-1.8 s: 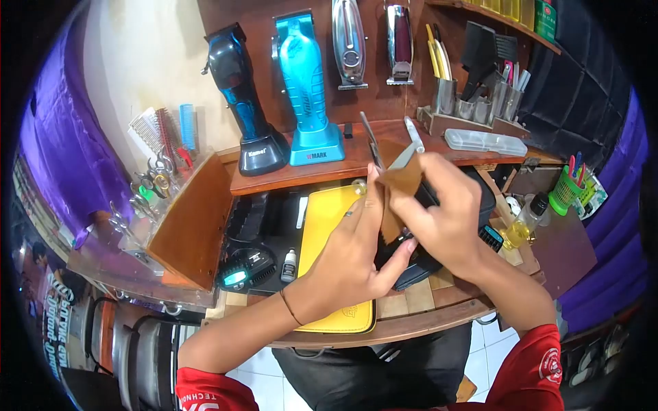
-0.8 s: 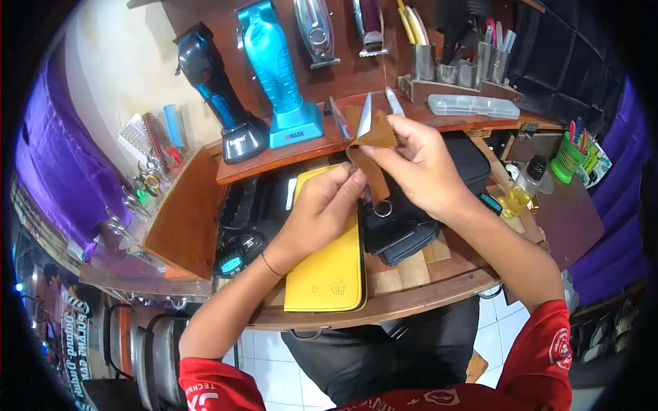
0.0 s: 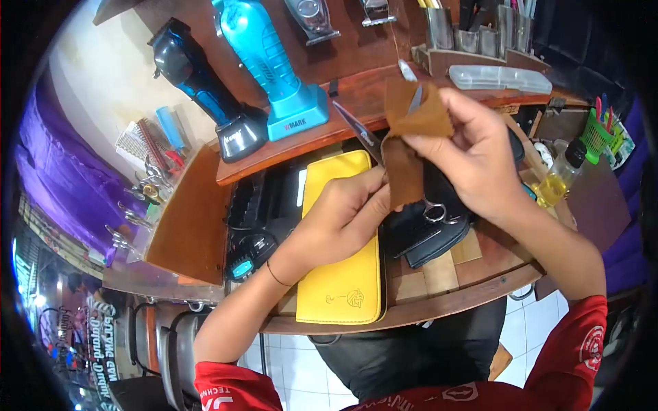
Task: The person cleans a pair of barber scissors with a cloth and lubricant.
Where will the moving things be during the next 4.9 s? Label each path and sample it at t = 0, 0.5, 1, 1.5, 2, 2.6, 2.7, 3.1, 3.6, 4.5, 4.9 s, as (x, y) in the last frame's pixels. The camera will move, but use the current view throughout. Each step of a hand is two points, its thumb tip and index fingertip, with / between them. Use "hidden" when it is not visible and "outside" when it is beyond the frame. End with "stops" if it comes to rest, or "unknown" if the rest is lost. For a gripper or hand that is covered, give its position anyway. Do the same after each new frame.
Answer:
silver barber scissors: (391, 166) (392, 176) (382, 168) (385, 172) (385, 171) (370, 158) (377, 165) (381, 169) (381, 170) (378, 186) (378, 188)
brown cleaning cloth: (411, 136) (419, 130) (403, 160) (412, 131) (407, 146) (387, 136) (395, 160) (407, 138) (402, 169) (406, 188) (405, 187)
left hand: (392, 196)/(400, 203) (395, 198)/(393, 206) (383, 197)/(384, 201) (392, 201)/(388, 200) (386, 199)/(387, 200) (377, 192)/(385, 188) (376, 195)/(382, 190) (384, 191)/(379, 207) (378, 198)/(386, 199) (369, 212)/(369, 215) (373, 214)/(372, 212)
right hand: (409, 137)/(402, 113) (420, 135)/(410, 96) (399, 176)/(392, 146) (416, 133)/(407, 111) (408, 152)/(400, 124) (387, 136)/(376, 116) (395, 155)/(386, 136) (410, 142)/(402, 124) (402, 172)/(391, 146) (406, 183)/(405, 165) (407, 180)/(408, 163)

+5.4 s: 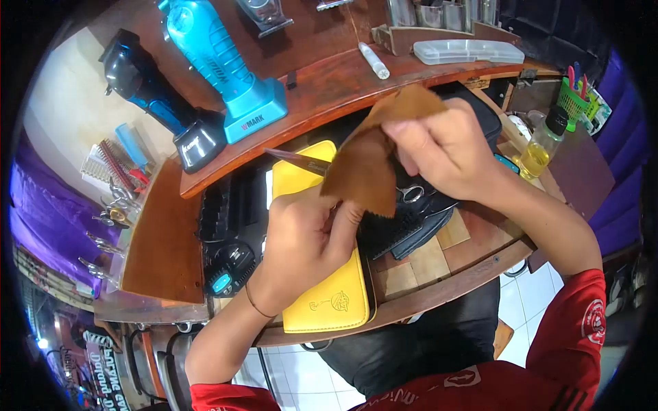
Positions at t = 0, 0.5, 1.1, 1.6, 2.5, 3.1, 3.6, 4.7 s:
silver barber scissors: (347, 173) (348, 182) (354, 187) (353, 187) (349, 180) (353, 182) (354, 179) (350, 176)
brown cleaning cloth: (375, 146) (385, 138) (379, 176) (377, 176) (364, 165) (361, 191) (347, 188) (353, 190)
left hand: (350, 208)/(349, 207) (360, 207)/(352, 211) (361, 212)/(351, 215) (360, 221)/(354, 214) (355, 214)/(353, 208) (348, 214)/(357, 207) stops
right hand: (386, 142)/(387, 144) (388, 128)/(386, 134) (388, 161)/(393, 142) (385, 161)/(395, 138) (393, 161)/(408, 145) (399, 171)/(397, 156) (399, 169)/(393, 154) (397, 166)/(395, 150)

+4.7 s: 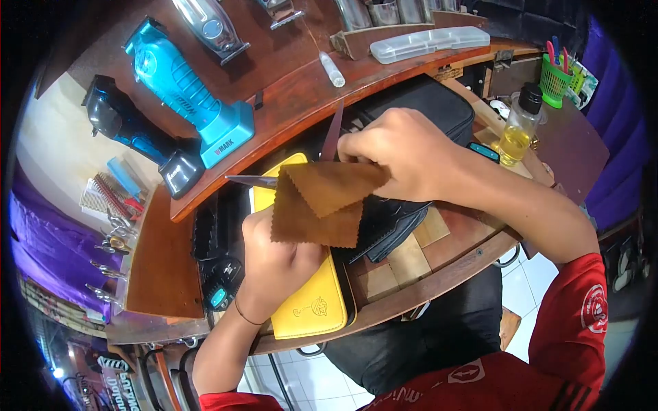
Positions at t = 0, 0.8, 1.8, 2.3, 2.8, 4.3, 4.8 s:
silver barber scissors: (315, 187) (314, 183) (313, 184) (314, 185) (314, 183) (301, 174) (305, 178)
brown cleaning cloth: (322, 199) (322, 191) (327, 192) (331, 193) (325, 164) (355, 108) (348, 133)
left hand: (317, 218)/(317, 217) (316, 217)/(318, 217) (315, 213)/(315, 213) (321, 210)/(318, 212) (317, 216)/(315, 214) (309, 187)/(316, 207) (313, 191)/(316, 211)
right hand: (364, 171)/(359, 155) (356, 178)/(351, 154) (356, 178)/(355, 158) (358, 183)/(355, 160) (360, 168)/(359, 147) (354, 79)/(348, 75) (342, 95)/(322, 97)

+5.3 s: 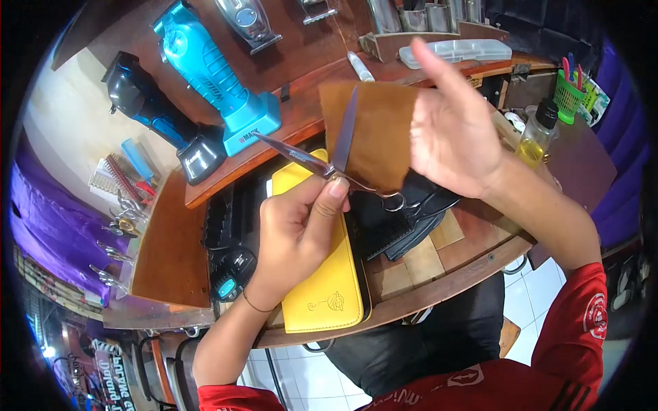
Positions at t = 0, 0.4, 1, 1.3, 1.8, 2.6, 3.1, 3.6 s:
brown cleaning cloth: (370, 132) (364, 127) (372, 127) (381, 111) (385, 115) (375, 134) (362, 159) (350, 142)
right hand: (417, 44)/(345, 90) (438, 41)/(339, 103) (450, 35)/(343, 95) (477, 39)/(371, 70) (469, 38)/(345, 79) (455, 45)/(345, 97) (426, 60)/(329, 139) (448, 39)/(335, 120)

